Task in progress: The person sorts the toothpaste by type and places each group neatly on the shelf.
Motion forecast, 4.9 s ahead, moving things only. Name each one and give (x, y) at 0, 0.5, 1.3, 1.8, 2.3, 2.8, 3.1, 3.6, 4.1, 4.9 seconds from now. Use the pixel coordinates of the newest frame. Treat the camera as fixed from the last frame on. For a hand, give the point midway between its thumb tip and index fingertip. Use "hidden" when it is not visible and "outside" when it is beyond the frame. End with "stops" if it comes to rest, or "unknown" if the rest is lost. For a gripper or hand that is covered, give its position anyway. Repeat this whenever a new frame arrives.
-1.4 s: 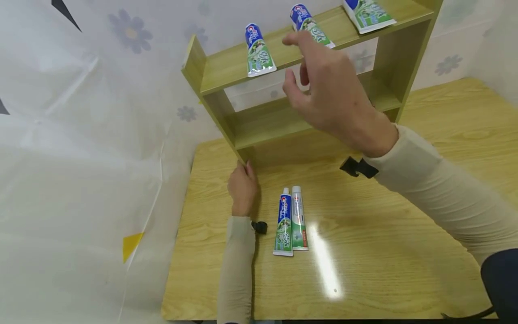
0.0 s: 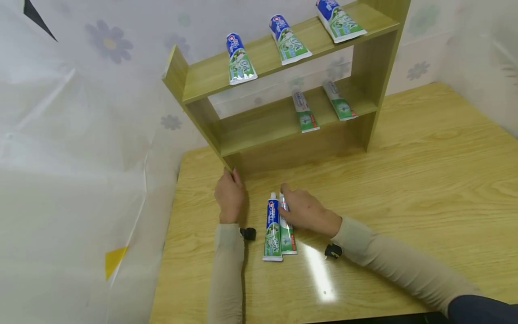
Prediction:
white and green toothpaste tube: (287, 224) (288, 225) (294, 226) (283, 193) (270, 155) (265, 139) (263, 133) (261, 129) (261, 127) (261, 124)
right hand: (282, 201) (280, 206) (281, 206) (272, 175) (261, 138) (261, 119) (258, 113) (255, 112) (256, 109) (252, 163)

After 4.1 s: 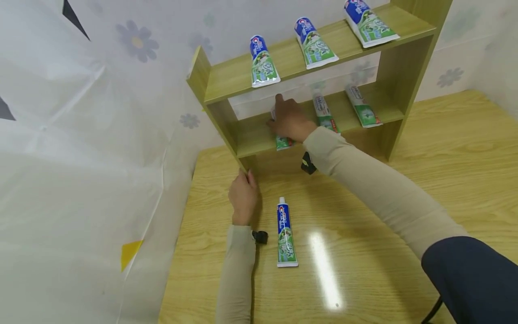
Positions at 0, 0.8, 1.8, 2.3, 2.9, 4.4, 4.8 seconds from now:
blue and green toothpaste tube: (285, 233) (285, 233) (285, 233) (285, 221) (251, 148) (207, 75) (212, 76)
right hand: (276, 111) (269, 166) (278, 234) (278, 218) (242, 147) (207, 58) (222, 44)

